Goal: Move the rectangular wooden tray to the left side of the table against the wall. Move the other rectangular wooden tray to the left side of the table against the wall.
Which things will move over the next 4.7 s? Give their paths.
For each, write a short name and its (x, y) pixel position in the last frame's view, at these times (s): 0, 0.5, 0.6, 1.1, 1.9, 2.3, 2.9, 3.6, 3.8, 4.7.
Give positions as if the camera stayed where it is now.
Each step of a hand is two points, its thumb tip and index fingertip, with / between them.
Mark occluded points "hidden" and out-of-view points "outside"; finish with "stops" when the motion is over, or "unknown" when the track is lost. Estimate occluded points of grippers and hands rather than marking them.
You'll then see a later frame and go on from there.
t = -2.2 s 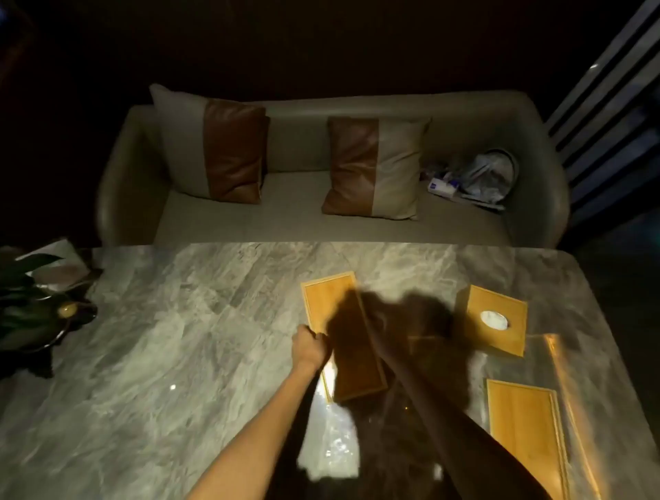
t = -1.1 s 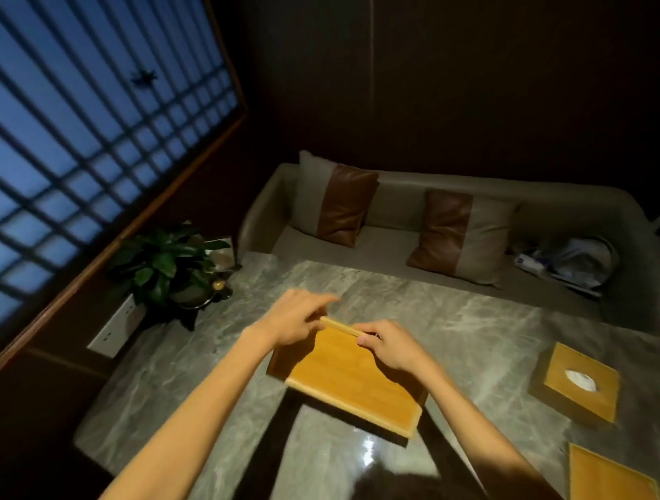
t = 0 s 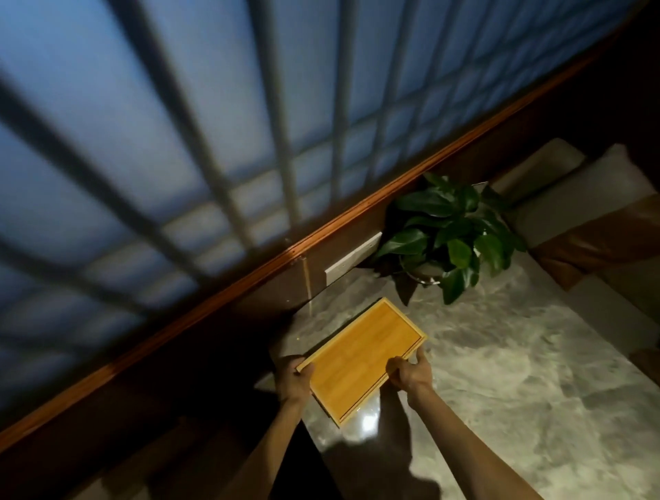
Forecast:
rectangular wooden tray: (361, 360) (356, 344) (357, 333) (356, 303) stops
left hand: (313, 370)/(307, 367) (308, 346)/(301, 357) (307, 337)/(302, 346) (316, 319)/(313, 312) (334, 345)/(325, 316) (340, 305)/(342, 309) outside outside outside outside
right hand: (396, 363)/(414, 341) (394, 346)/(402, 336) (393, 335)/(400, 325) (389, 299)/(392, 303) (358, 337)/(374, 313) (449, 317)/(434, 318) outside outside outside outside

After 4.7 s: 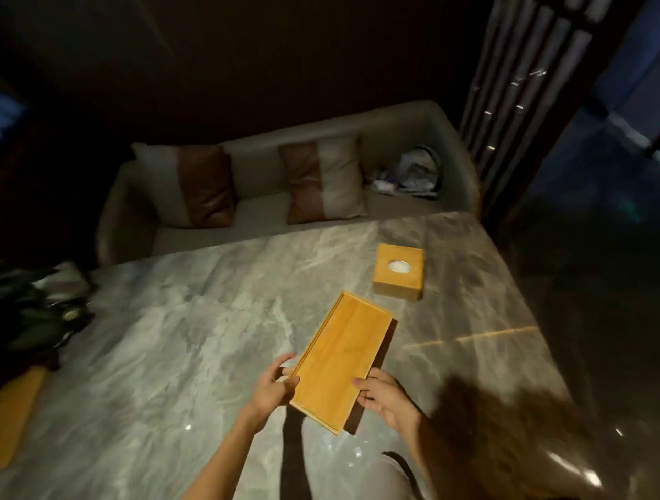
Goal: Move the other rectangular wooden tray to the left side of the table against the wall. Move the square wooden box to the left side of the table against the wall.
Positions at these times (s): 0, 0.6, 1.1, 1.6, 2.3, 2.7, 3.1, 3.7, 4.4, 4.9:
rectangular wooden tray: (339, 359) (99, 369) (13, 440) (13, 414) (73, 419) (59, 401) (58, 403) (59, 397) stops
left hand: (296, 381)/(296, 357) (10, 400)/(27, 393) outside outside (16, 467)/(22, 487) (8, 458)/(14, 467) (7, 455)/(13, 463) outside/(0, 385) (188, 358)/(199, 355) (341, 276)/(343, 283)
right hand: (352, 387)/(354, 381) (105, 368)/(105, 375) (13, 409)/(3, 407) (30, 407)/(25, 405) (87, 401)/(100, 393) (76, 382)/(89, 369) (79, 382)/(90, 374) (57, 368)/(77, 354) (269, 404)/(283, 395) (413, 274)/(415, 280)

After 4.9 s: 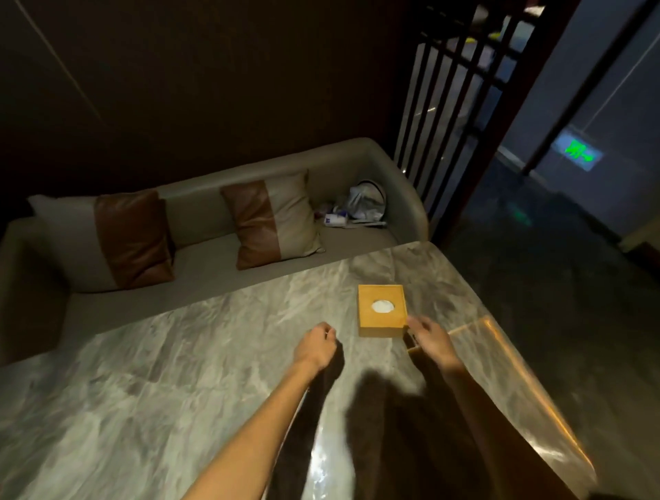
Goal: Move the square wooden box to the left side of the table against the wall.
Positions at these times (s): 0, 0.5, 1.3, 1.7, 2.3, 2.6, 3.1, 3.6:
square wooden tissue box: (382, 310) (375, 319) (230, 374) outside outside outside outside outside
left hand: (332, 333)/(334, 339) (378, 303)/(365, 303) (192, 392)/(192, 397) outside outside outside outside outside
right hand: (407, 318)/(407, 322) (392, 305)/(400, 299) (217, 389)/(219, 368) outside outside outside outside outside

